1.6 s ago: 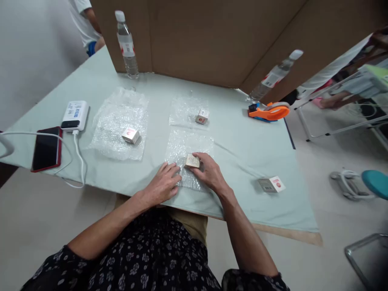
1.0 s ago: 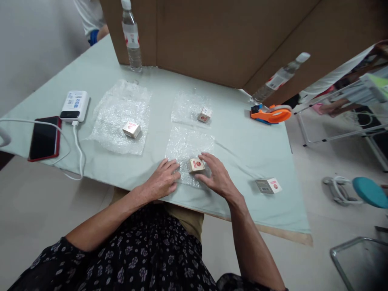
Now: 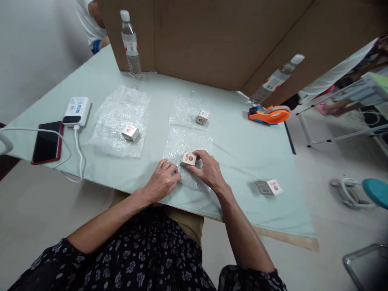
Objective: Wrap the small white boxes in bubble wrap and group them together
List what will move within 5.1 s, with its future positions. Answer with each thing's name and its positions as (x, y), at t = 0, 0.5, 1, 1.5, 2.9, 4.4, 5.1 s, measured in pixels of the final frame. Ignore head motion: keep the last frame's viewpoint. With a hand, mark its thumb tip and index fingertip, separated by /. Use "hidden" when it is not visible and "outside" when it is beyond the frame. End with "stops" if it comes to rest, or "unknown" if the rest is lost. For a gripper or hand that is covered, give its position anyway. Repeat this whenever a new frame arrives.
left hand: (175, 178)/(178, 179) (180, 168)/(182, 170) (184, 158)/(183, 160) (183, 159)/(183, 162) (168, 158)/(166, 159) (187, 166)/(187, 166) (187, 167)/(188, 169)
right hand: (188, 164)/(191, 156) (189, 165)/(190, 155) (195, 161)/(196, 163) (193, 163)/(195, 168) (180, 167)/(182, 163) (201, 169)/(211, 161) (194, 167)/(193, 156)

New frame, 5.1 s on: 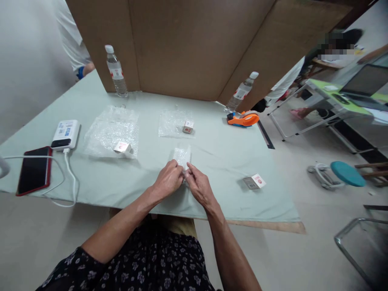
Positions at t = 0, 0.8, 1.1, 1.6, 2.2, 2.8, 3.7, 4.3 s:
bubble wrap sheet: (182, 160) (181, 156) (181, 160) (181, 163) (182, 166) (182, 174) (178, 174) (177, 175)
left hand: (180, 174)/(181, 176) (183, 170)/(180, 171) (183, 174)/(180, 173) (182, 175)/(185, 166) (182, 175)/(184, 169) (181, 174)/(178, 159) (178, 182)/(180, 168) (178, 180)/(180, 171)
right hand: (187, 173)/(184, 163) (186, 179)/(177, 161) (190, 174)/(184, 158) (184, 165)/(178, 167) (179, 155)/(184, 157) (184, 171)/(181, 171) (183, 167)/(179, 171) (182, 164)/(182, 166)

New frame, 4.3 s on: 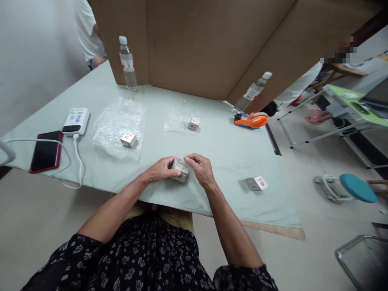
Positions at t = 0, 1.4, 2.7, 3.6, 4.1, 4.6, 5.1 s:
small white box with red logo: (180, 170) (187, 165) (240, 142) stops
bubble wrap sheet: (180, 169) (189, 166) (239, 142) stops
small white box with red logo: (194, 124) (194, 124) (194, 124) (186, 160) stops
bubble wrap sheet: (181, 120) (181, 120) (185, 119) (179, 155) (181, 157) (187, 150) (189, 150)
left hand: (181, 174)/(183, 165) (187, 162)/(187, 157) (183, 138)/(186, 134) (175, 179)/(175, 181) (173, 179)/(176, 180) (179, 172)/(182, 174) (182, 158)/(183, 160)
right hand: (186, 158)/(185, 161) (215, 185)/(211, 181) (220, 174)/(217, 168) (186, 164)/(186, 155) (184, 165)/(186, 157) (185, 166)/(186, 156) (191, 161)/(192, 163)

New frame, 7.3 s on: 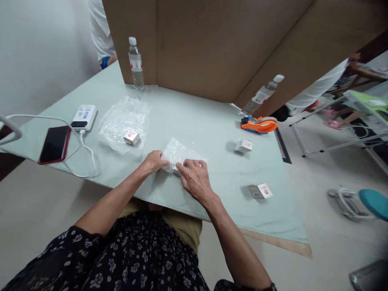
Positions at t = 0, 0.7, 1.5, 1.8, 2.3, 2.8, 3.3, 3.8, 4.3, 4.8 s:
bubble wrap sheet: (178, 156) (190, 158) (191, 164) (191, 163) (188, 162) (185, 160) (185, 159) (187, 161) (185, 162) (185, 169)
left hand: (168, 161)/(164, 161) (176, 166)/(182, 168) (181, 172)/(184, 171) (181, 172)/(184, 172) (181, 171)/(183, 174) (181, 173)/(186, 160) (183, 171)/(187, 161) (184, 173)/(189, 167) (184, 173)/(190, 169) (182, 172)/(183, 159)
right hand: (182, 171)/(177, 167) (186, 174)/(180, 172) (195, 171)/(202, 171) (195, 173)/(201, 182) (191, 166)/(191, 172) (184, 175)/(182, 171) (188, 175)/(183, 172) (193, 159)/(195, 157) (186, 153)/(191, 157) (187, 162)/(186, 162)

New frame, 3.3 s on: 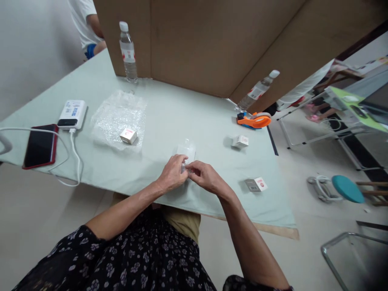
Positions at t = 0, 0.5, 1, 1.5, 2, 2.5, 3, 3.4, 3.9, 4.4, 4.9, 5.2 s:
small white box with red logo: (185, 168) (189, 171) (189, 171) (186, 170) (183, 172) (184, 168) (182, 170) (181, 171) (181, 170) (182, 171) (178, 171) (177, 171)
bubble wrap sheet: (186, 157) (187, 159) (185, 160) (186, 167) (182, 171) (184, 168) (182, 169) (182, 169) (181, 167) (183, 169) (178, 169) (177, 170)
left hand: (184, 170)/(188, 159) (185, 171)/(190, 165) (186, 171)/(191, 167) (183, 170)/(184, 157) (179, 168)/(183, 163) (182, 165)/(181, 163) (181, 170)/(182, 154) (181, 170)/(180, 153) (181, 171)/(183, 152) (181, 170)/(184, 154) (180, 173)/(183, 163) (177, 179)/(182, 159)
right hand: (190, 174)/(184, 171) (194, 157)/(195, 154) (186, 150)/(191, 154) (189, 161)/(188, 160) (183, 180)/(183, 167) (185, 173)/(184, 163) (184, 167)/(182, 165) (189, 169)/(186, 164) (187, 166)/(184, 162) (187, 161)/(185, 160) (183, 171)/(178, 170) (184, 172)/(179, 172)

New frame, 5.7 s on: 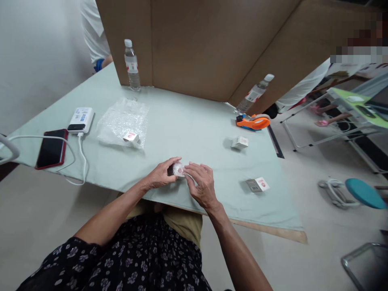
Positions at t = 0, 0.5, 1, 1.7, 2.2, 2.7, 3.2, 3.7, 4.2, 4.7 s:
right hand: (187, 176)/(181, 172) (183, 176)/(180, 170) (183, 171)/(181, 171) (183, 170)/(180, 171) (182, 175)/(178, 173) (184, 167)/(182, 170) (184, 166)/(183, 163) (186, 162)/(183, 164) (183, 170)/(181, 171) (181, 172)/(178, 173)

